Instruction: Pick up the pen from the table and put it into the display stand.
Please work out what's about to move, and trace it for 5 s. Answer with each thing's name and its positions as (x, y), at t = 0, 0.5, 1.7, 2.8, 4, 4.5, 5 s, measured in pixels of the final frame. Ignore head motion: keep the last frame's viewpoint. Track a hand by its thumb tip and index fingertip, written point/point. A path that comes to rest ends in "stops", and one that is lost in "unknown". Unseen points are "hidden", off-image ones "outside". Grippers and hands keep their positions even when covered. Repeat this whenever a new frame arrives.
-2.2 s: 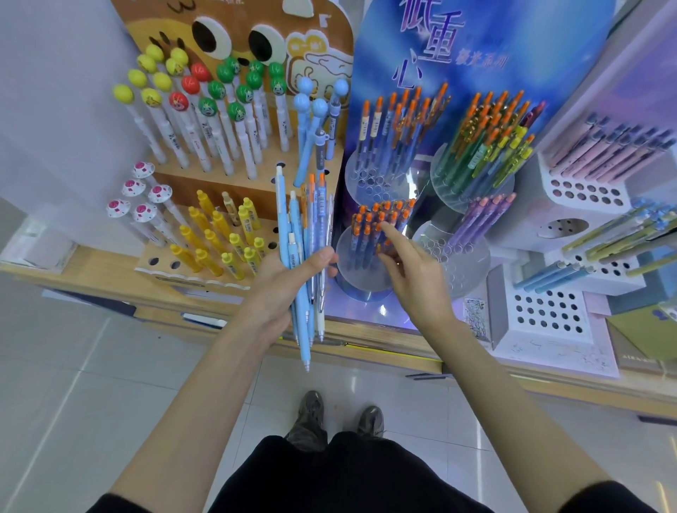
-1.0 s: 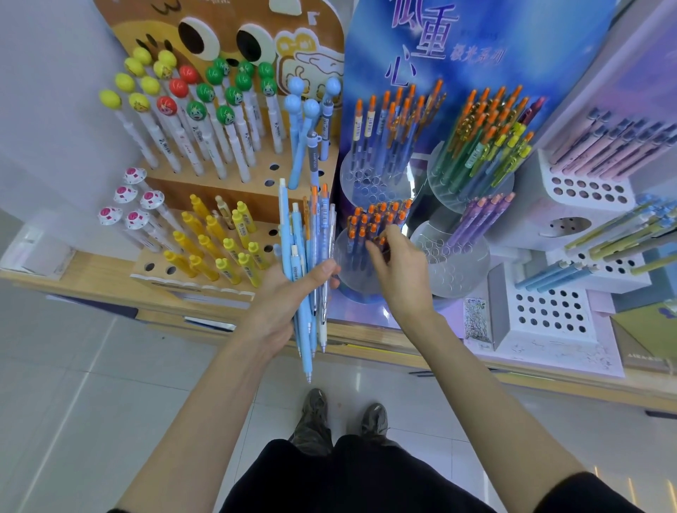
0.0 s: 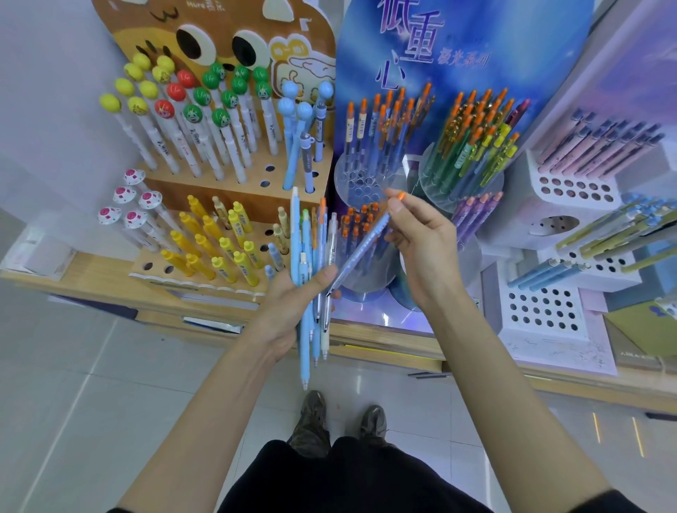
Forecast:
bunch of pens: (311, 283) (298, 285) (283, 283) (292, 291) (277, 283) (278, 285) (273, 283)
blue pen with orange top: (322, 245) (309, 249) (296, 249) (318, 263) (363, 253) (350, 247) hidden
left hand: (337, 268)/(335, 267) (321, 269)/(320, 265) (308, 267)/(307, 264) (325, 290)/(322, 286) (303, 265)/(302, 260) stops
right hand: (389, 203)/(385, 192) (385, 235)/(385, 218) (364, 246)/(370, 238) (321, 234)/(323, 235) (368, 248)/(371, 249) (347, 241)/(354, 241) (345, 256)/(362, 253)

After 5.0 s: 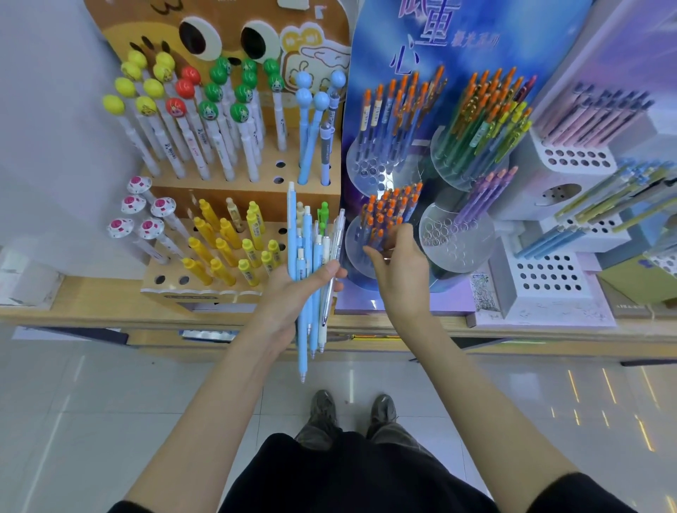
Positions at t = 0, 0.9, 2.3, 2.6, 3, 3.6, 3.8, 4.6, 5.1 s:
bunch of pens: (310, 277) (455, 261) (623, 266) (632, 271) (628, 282) (581, 283) (577, 286) (549, 275) (549, 270)
clear gel pen: (332, 264) (535, 262) outside outside hidden hidden hidden hidden hidden
white gel pen: (323, 301) (468, 280) (639, 279) (648, 283) (645, 291) (659, 290) (649, 293) (673, 229) (651, 226)
light blue pen: hidden hidden hidden hidden hidden (591, 290) (594, 296) (628, 239) (613, 236)
left hand: (336, 259)/(333, 255) (484, 253)/(485, 253) (646, 254)/(646, 254) (659, 257)/(651, 255) (659, 268)/(643, 259) (605, 270)/(602, 266) (600, 276)/(600, 270) (570, 262)/(574, 262) (576, 255)/(569, 257)
right hand: (371, 244)/(388, 239) (550, 240)/(545, 242) outside outside (645, 253)/(645, 272) (627, 248)/(621, 260) (611, 257)/(614, 270) (638, 215)/(663, 235) (622, 212)/(635, 225)

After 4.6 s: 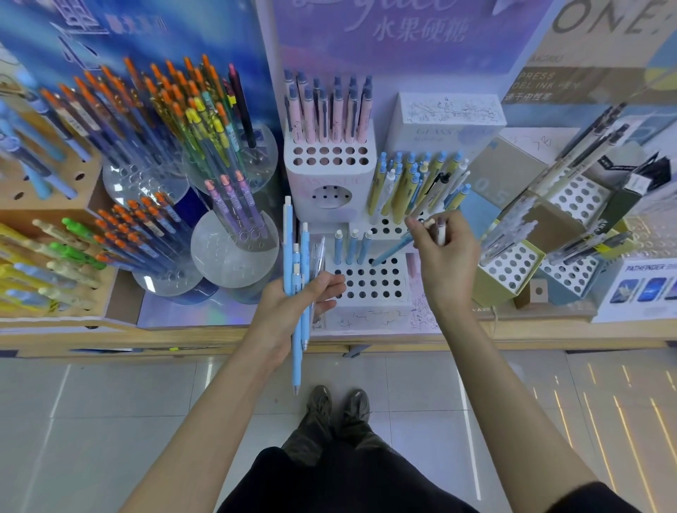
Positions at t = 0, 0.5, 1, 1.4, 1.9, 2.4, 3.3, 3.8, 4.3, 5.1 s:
bunch of pens: (299, 291) (296, 286) (295, 285) (293, 284) (292, 284) (298, 286) (320, 296) (307, 289) (308, 290) (324, 278)
white gel pen: (441, 233) (429, 228) (425, 232) (401, 232) (395, 245) (405, 248) (482, 252) (453, 239) (425, 234) (395, 262)
light blue pen: (400, 245) (393, 240) (391, 242) (380, 244) (372, 248) (376, 249) (376, 249) (376, 249) (376, 249) hidden
light blue pen: hidden hidden hidden hidden hidden (304, 278) (418, 231) (410, 243) (396, 243) (392, 240)
light blue pen: hidden hidden hidden hidden hidden hidden hidden (300, 304) (310, 308) (329, 299)
clear gel pen: (318, 273) (315, 268) (315, 266) (312, 266) (312, 266) (317, 267) (341, 274) (323, 266) (325, 262) (329, 251)
left hand: (327, 275)/(332, 274) (324, 268)/(330, 269) (323, 266)/(330, 267) (321, 266)/(324, 264) (322, 262)/(321, 265) (320, 266)/(334, 273) (348, 286)/(355, 297) (335, 261)/(332, 281) (313, 245)/(340, 265) (343, 250)/(340, 265)
right hand: (409, 217)/(430, 240) (400, 214)/(414, 228) (395, 219)/(408, 229) (376, 221)/(389, 228) (372, 241)/(376, 246) (377, 238)/(376, 233) (466, 204)/(455, 211) (429, 223)/(422, 229) (406, 223)/(404, 214) (356, 262)/(358, 264)

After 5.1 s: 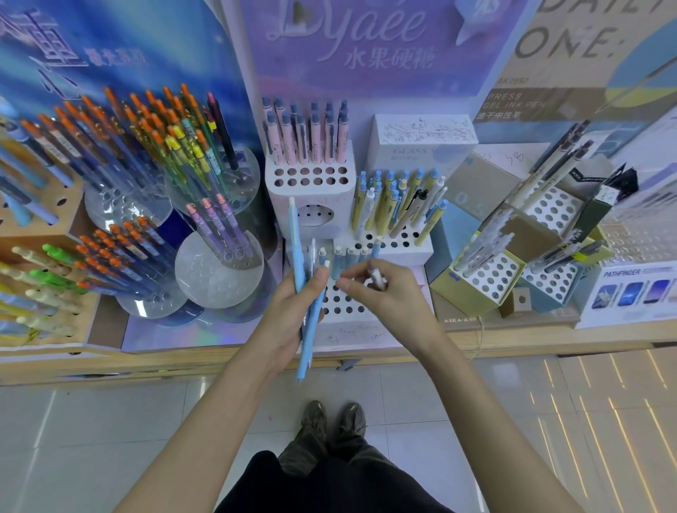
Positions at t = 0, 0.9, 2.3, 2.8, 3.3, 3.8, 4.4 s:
bunch of pens: (308, 296) (310, 296) (297, 288) (294, 290) (314, 297) (347, 297) (437, 295)
white gel pen: (378, 278) (442, 251) (402, 256) (391, 255) (390, 261) (459, 292) (580, 248)
light blue pen: (313, 317) (410, 250) (386, 259) (374, 262) hidden hidden hidden
clear gel pen: (312, 270) (325, 288) (311, 284) (308, 285) (327, 300) (394, 303) (527, 250)
light blue pen: hidden hidden hidden hidden (315, 313) (350, 321) (440, 319)
light blue pen: hidden hidden hidden hidden (306, 265) (347, 270) (436, 260)
left hand: (326, 268)/(323, 283) (325, 276)/(342, 281) (310, 265)/(323, 268) (307, 268)/(322, 269) (331, 282)/(350, 289) (366, 294)/(385, 295) (444, 273)/(460, 284)
right hand: (339, 280)/(342, 281) (415, 241)/(422, 243) (380, 252)/(388, 227) (375, 252)/(371, 240) (352, 256)/(351, 257) (426, 268)/(418, 288) (553, 228)/(540, 232)

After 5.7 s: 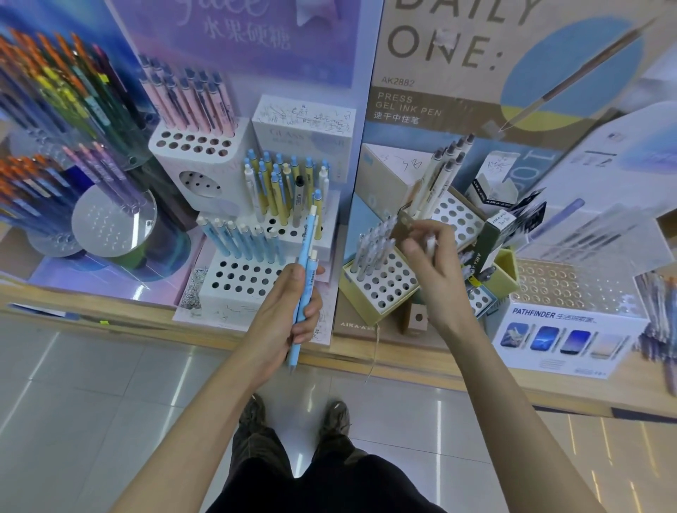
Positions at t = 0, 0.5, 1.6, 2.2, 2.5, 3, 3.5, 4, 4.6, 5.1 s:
bunch of pens: (304, 288) (342, 258) (328, 261) (304, 273) (301, 286) hidden hidden hidden hidden hidden
white gel pen: (429, 248) (494, 173) (444, 184) stops
light blue pen: (303, 311) (340, 284) (329, 283) (305, 295) (301, 304) (299, 259) (280, 253) (281, 253) (281, 259) (276, 255)
light blue pen: (306, 254) (347, 224) (327, 233) (305, 243) (306, 262) (235, 264) (181, 261) (194, 250) (243, 243) (262, 252)
left hand: (301, 265)/(327, 273) (342, 239)/(367, 244) (329, 242)/(352, 245) (306, 256)/(327, 259) (306, 273)/(328, 273) (235, 283)/(244, 269) (189, 271)/(192, 260) (208, 255)/(202, 253) (257, 250)/(244, 251) (269, 257)/(256, 258)
right hand: (400, 242)/(404, 228) (516, 140)/(502, 156) (418, 218)/(408, 205) (393, 235)/(388, 228) (312, 266)/(310, 261) (307, 250)/(301, 254) (289, 248)/(286, 259) (290, 245)/(291, 257) (280, 260)/(283, 259) (280, 256)/(282, 241)

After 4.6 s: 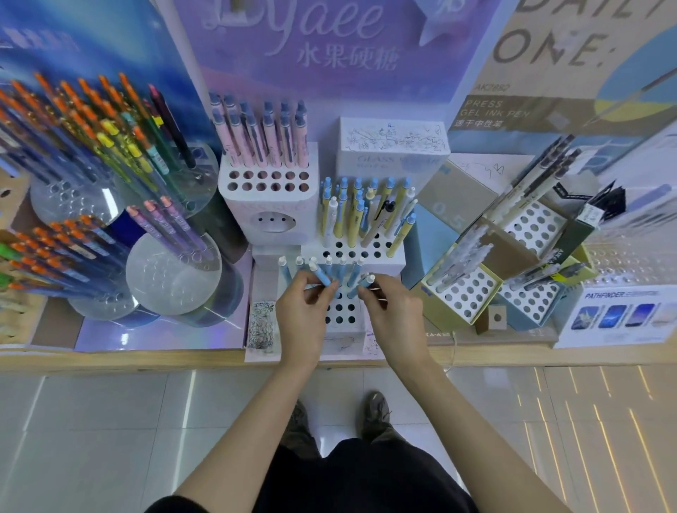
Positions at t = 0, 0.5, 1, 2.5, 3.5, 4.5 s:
light blue pen: (322, 276) (337, 279) (340, 279) (341, 275) hidden hidden
left hand: (336, 280)/(329, 286) (346, 285)/(333, 287) (340, 295)/(329, 281) (342, 285)/(345, 262) (436, 417)/(446, 417) outside
right hand: (362, 287)/(363, 284) (366, 284)/(363, 267) (347, 261)/(344, 256) (361, 280)/(360, 276) (532, 474)/(527, 470) outside

